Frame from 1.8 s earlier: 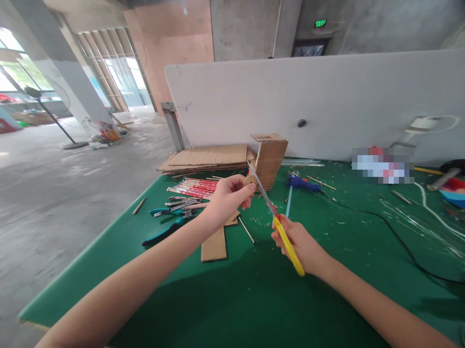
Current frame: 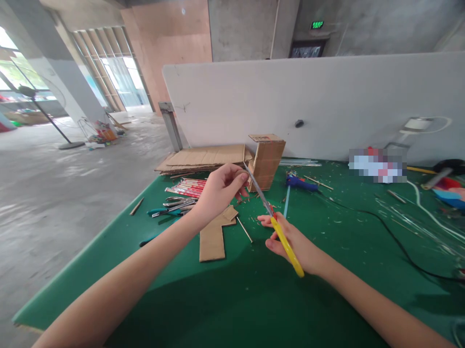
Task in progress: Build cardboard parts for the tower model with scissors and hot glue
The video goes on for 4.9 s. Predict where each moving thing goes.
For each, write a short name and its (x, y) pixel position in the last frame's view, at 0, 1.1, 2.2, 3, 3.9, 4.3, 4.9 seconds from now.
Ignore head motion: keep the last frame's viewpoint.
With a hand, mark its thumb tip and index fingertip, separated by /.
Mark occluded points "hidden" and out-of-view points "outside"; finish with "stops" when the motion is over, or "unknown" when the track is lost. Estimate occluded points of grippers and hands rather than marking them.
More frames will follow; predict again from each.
left hand: (249, 175)/(247, 179) (251, 180)/(245, 180) (252, 182)/(244, 182) (256, 183)/(245, 182) (252, 181)/(244, 181) (253, 181)/(249, 184) (255, 185)/(252, 189)
right hand: (263, 241)/(261, 222) (276, 233)/(265, 225) (268, 232)/(267, 230) (261, 232)/(265, 220) (264, 228)/(269, 228) unknown

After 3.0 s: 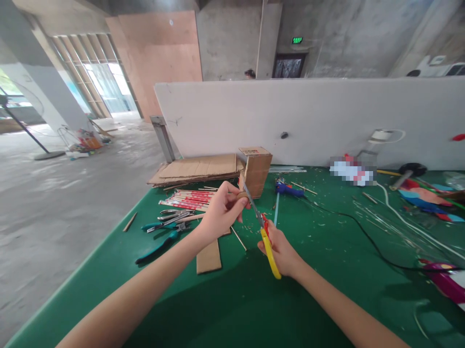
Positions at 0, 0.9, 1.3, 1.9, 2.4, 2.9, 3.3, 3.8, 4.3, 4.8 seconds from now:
left hand: (247, 199)/(237, 198) (244, 197)/(236, 197) (244, 197)/(241, 199) (247, 200)/(243, 204) (245, 202)/(241, 208) stops

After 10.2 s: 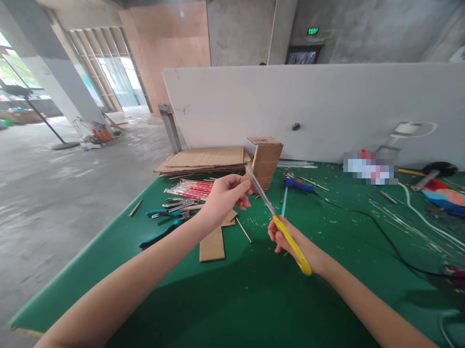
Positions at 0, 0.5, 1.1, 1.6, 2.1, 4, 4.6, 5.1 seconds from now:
left hand: (252, 182)/(250, 190) (250, 184)/(247, 191) (252, 185)/(246, 191) (252, 185)/(246, 192) (252, 181)/(245, 191) (252, 184)/(241, 194) (253, 187)/(244, 197) (250, 191)/(241, 198)

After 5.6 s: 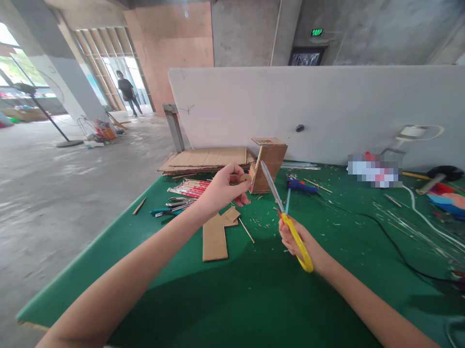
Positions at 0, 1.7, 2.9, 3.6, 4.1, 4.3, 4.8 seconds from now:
left hand: (254, 185)/(245, 180) (248, 179)/(246, 182) (256, 184)/(250, 187) (257, 183)/(254, 188) (259, 185)/(257, 191) stops

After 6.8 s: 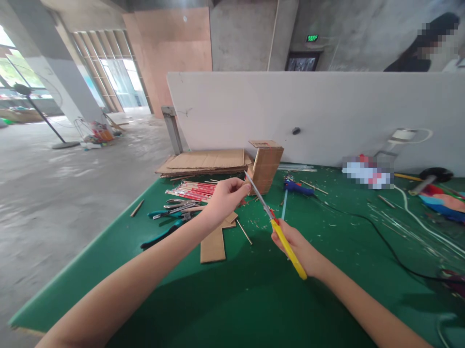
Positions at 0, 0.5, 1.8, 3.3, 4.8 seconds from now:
scissors with yellow and red handles: (272, 220) (273, 221) (268, 224) (293, 206) (288, 211)
small round cardboard piece: (246, 184) (248, 185) (238, 187) (248, 179) (235, 174)
left hand: (253, 186)/(250, 195) (255, 185)/(252, 194) (245, 193)/(242, 199) (251, 187)/(252, 173) (236, 170)/(239, 177)
right hand: (267, 231)/(273, 236) (268, 231)/(275, 237) (266, 239)/(274, 242) (290, 214)/(280, 222) (290, 222)/(274, 226)

